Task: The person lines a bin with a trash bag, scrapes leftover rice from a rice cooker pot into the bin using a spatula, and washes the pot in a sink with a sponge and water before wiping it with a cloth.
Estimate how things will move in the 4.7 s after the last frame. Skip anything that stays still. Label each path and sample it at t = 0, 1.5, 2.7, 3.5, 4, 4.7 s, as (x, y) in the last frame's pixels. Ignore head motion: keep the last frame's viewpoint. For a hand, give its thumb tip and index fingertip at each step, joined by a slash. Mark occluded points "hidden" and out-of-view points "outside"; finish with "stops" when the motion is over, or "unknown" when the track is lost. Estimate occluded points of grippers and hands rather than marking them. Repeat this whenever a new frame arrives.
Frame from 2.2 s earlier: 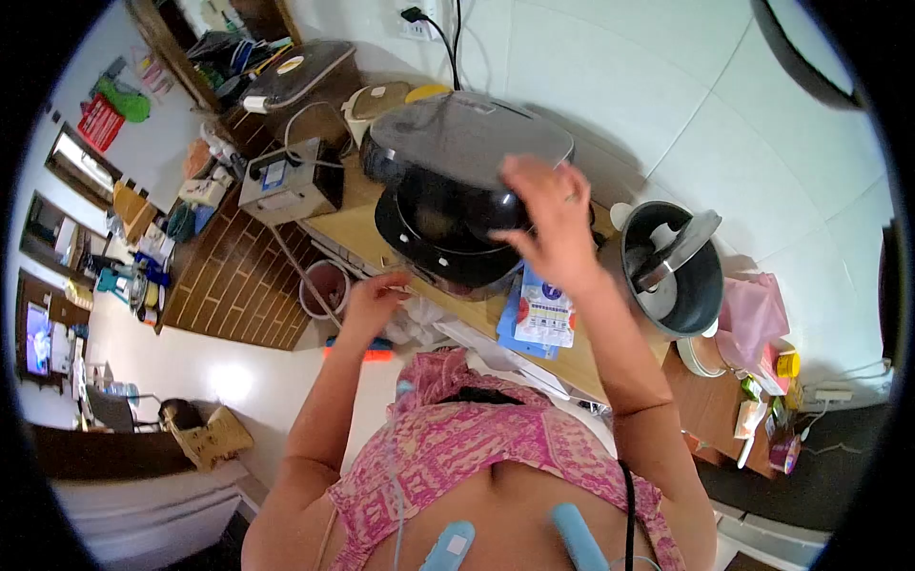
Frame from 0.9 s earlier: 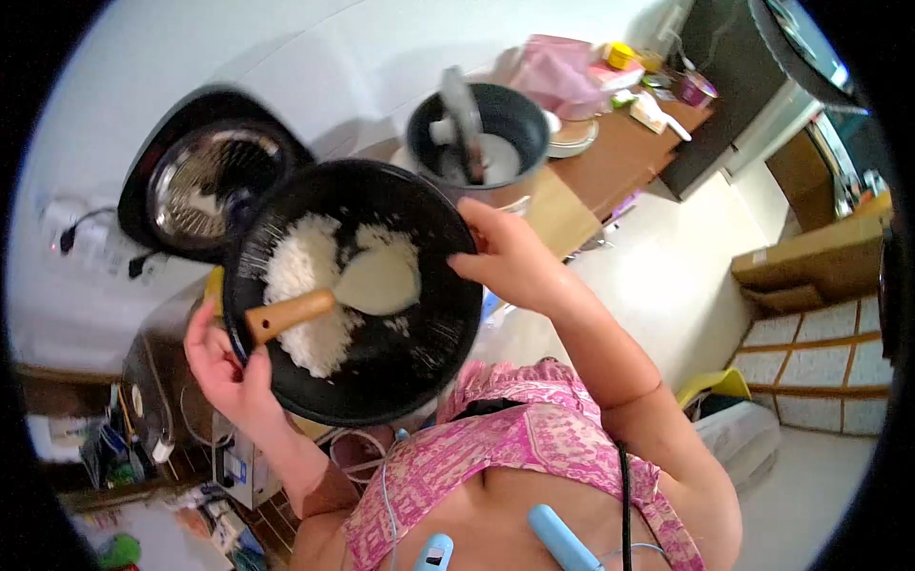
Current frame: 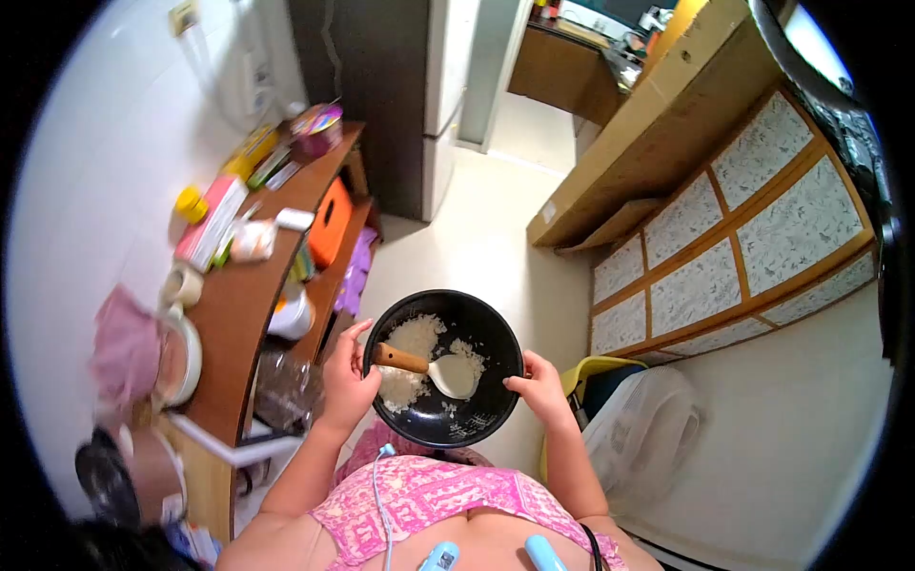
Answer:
black rice cooker inner pot: (442, 367) (596, 53) (596, 25) (594, 23) (609, 34) (617, 49)
rice spatula with wooden handle: (432, 368) (592, 56) (595, 27) (593, 24) (608, 35) (615, 49)
left hand: (374, 368)/(370, 326) (577, 46)/(581, 40) (581, 23)/(580, 25) (580, 20)/(578, 22) (597, 30)/(597, 32) (605, 43)/(604, 43)
right hand: (507, 380)/(511, 372) (609, 75)/(612, 75) (615, 45)/(615, 43) (602, 47)/(602, 46) (611, 45)/(613, 46) (592, 54)/(593, 54)

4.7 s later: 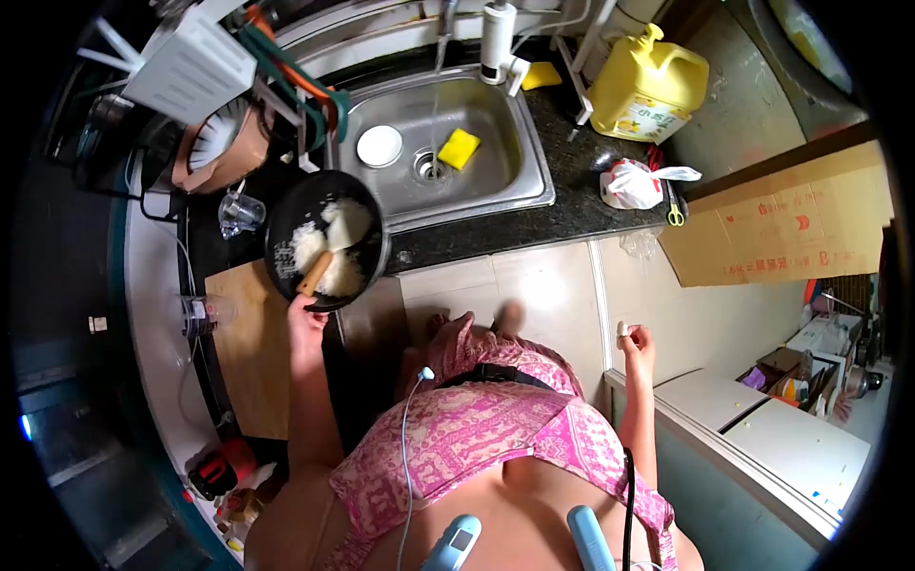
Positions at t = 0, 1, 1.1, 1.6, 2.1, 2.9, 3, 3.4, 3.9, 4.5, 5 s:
black rice cooker inner pot: (326, 240) (341, 225) (341, 225) hidden hidden hidden hidden hidden hidden hidden hidden
rice spatula with wooden handle: (333, 246) (350, 236) (350, 236) hidden hidden hidden hidden hidden hidden hidden hidden
small roll of tape: (623, 334) (638, 315) (643, 334) (738, 357) (800, 331) (840, 338) (846, 333) (846, 344) (847, 355) (847, 355) hidden
left hand: (310, 295)/(310, 298) (469, 262)/(470, 256) (525, 243)/(527, 238) (720, 311)/(727, 309) (781, 294)/(782, 294) (791, 254)/(787, 250) (791, 246)/(786, 242) (839, 252)/(838, 251) (822, 230)/(819, 228) (850, 213)/(849, 213) (833, 187)/(831, 186)
right hand: (623, 336)/(627, 335) (638, 330)/(642, 331) (648, 347)/(653, 348) (735, 362)/(736, 364) (797, 339)/(795, 341) (839, 341)/(837, 343) (846, 337)/(845, 338) (851, 350)/(851, 354) (854, 333)/(855, 336) (845, 268)/(844, 269) (841, 243)/(841, 243)

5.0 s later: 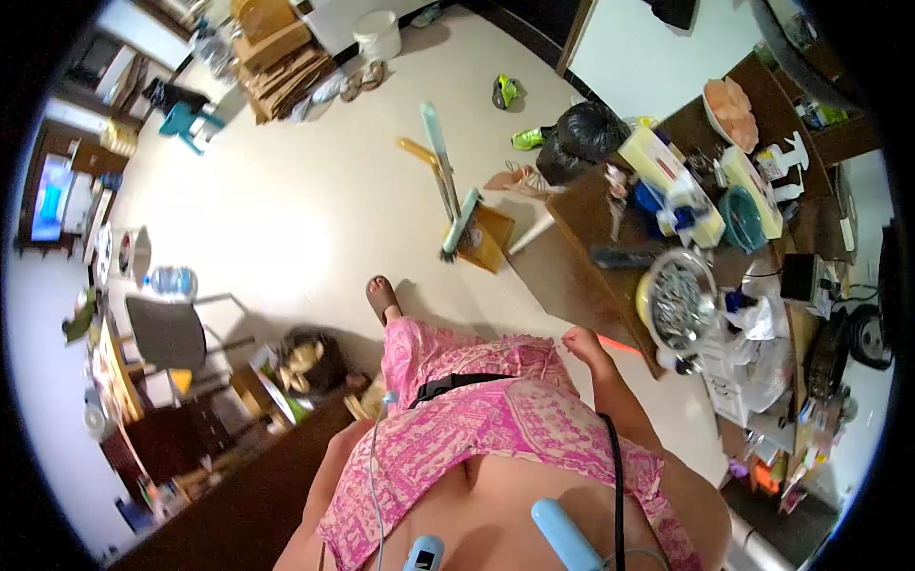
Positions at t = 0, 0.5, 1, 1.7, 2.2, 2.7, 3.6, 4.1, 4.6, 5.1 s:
black trash bag: (672, 11) (672, 11) (672, 11) (696, 3) outside (458, 38) (350, 321) (513, 427) (623, 494) (666, 543)
left hand: (359, 411)/(360, 412) (299, 80)/(310, 70) (305, 77)/(307, 80) outside outside outside (350, 334)/(353, 362) (562, 561)/outside outside outside
right hand: (564, 344)/(565, 345) (426, 303)/(429, 317) (372, 175)/(379, 187) outside outside outside (268, 311)/(290, 336) (502, 558)/(515, 568) outside outside

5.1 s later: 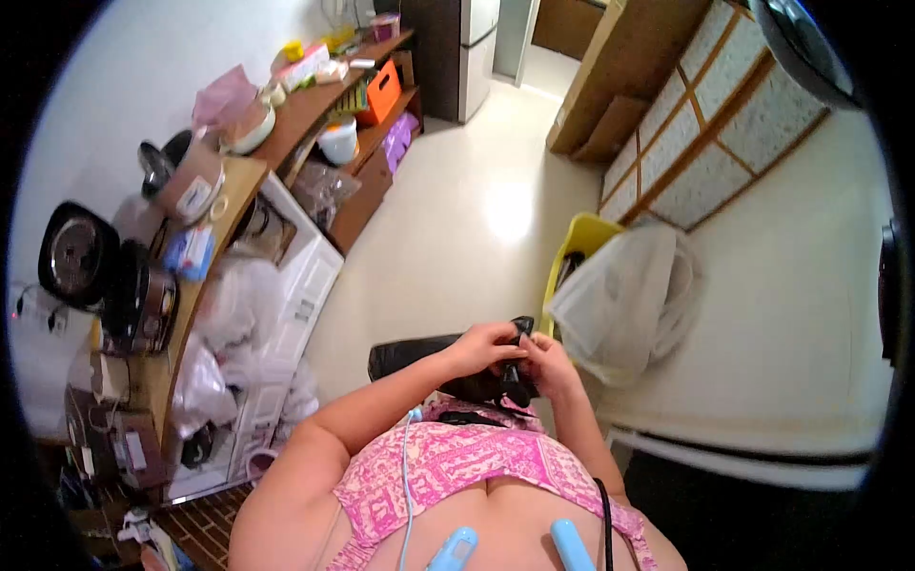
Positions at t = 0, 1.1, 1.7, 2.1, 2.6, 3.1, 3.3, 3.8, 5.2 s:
black trash bag: (457, 364) (523, 38) (545, 13) (572, 22) outside (549, 18) (546, 36) (534, 39) (542, 45)
pink waste bin: hidden hidden hidden (496, 42) (496, 42) (496, 42) (496, 42) (509, 40) (547, 68)
white bin rim ring: hidden hidden hidden (497, 39) (497, 39) (497, 39) (497, 39) (510, 39) (568, 49)
left hand: (523, 351)/(513, 349) (470, 35)/(469, 31) (528, 4)/(530, 2) (552, 19)/(550, 21) (561, 8)/(561, 9) (547, 26)/(545, 27) (553, 44)/(549, 46) stops
right hand: (521, 337)/(524, 344) (560, 38)/(555, 38) (574, 27)/(574, 29) (598, 31)/(598, 33) (592, 14)/(590, 14) (570, 30)/(570, 32) (551, 41)/(551, 45) (520, 47)/(520, 48) (542, 69)/(542, 70)

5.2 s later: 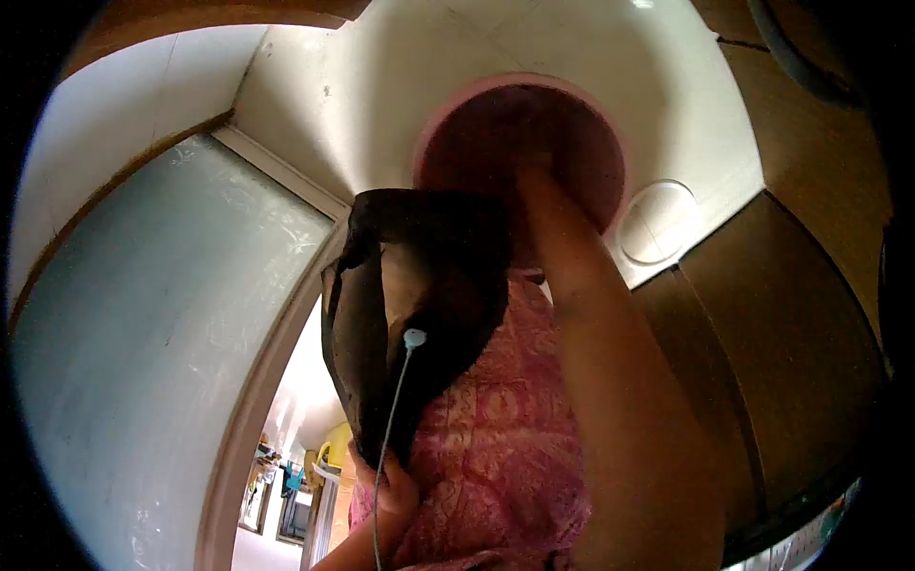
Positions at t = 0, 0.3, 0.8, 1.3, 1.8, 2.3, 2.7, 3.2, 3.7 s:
black trash bag: (412, 307) (414, 296) (423, 557) (602, 321) (521, 168) (534, 167) (563, 197) (527, 185) (494, 179)
pink waste bin: (522, 171) (526, 172) (534, 196) stops
left hand: (381, 448)/(363, 429) (374, 444)/(359, 428) outside (387, 396)/(416, 320) (395, 135)/(398, 87) (433, 140)/(448, 118) (461, 268)/(480, 246) (407, 217)/(417, 202) (512, 172)/(523, 161)
right hand: (505, 159)/(510, 147) (506, 155)/(509, 149) (448, 393)/(423, 378) (537, 220)/(532, 196) (520, 161)/(520, 144) (632, 170)/(626, 149) (608, 298)/(603, 285) (621, 248)/(616, 250) (625, 250)/(620, 247)

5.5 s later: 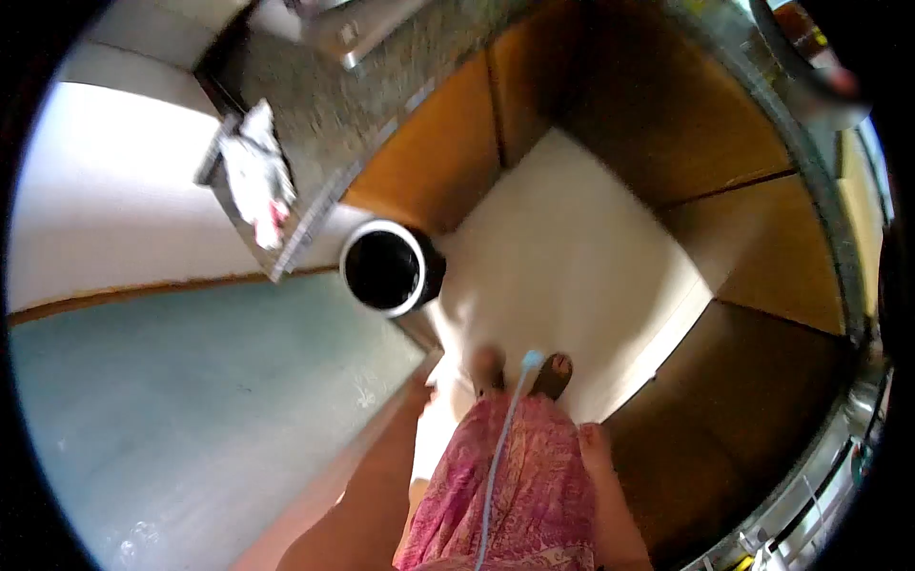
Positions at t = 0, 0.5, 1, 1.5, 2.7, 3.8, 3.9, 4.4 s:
left hand: (437, 379)/(426, 371) (411, 419)/(414, 410) (610, 389)/(611, 379) (800, 375)/(799, 377) (836, 355)/(830, 358) unknown
right hand: (581, 431)/(583, 426) outside/(641, 554) (750, 547)/(768, 534) (787, 497)/(792, 498) (768, 492)/(765, 490) (769, 565)/(759, 559) (722, 570)/(710, 557) outside

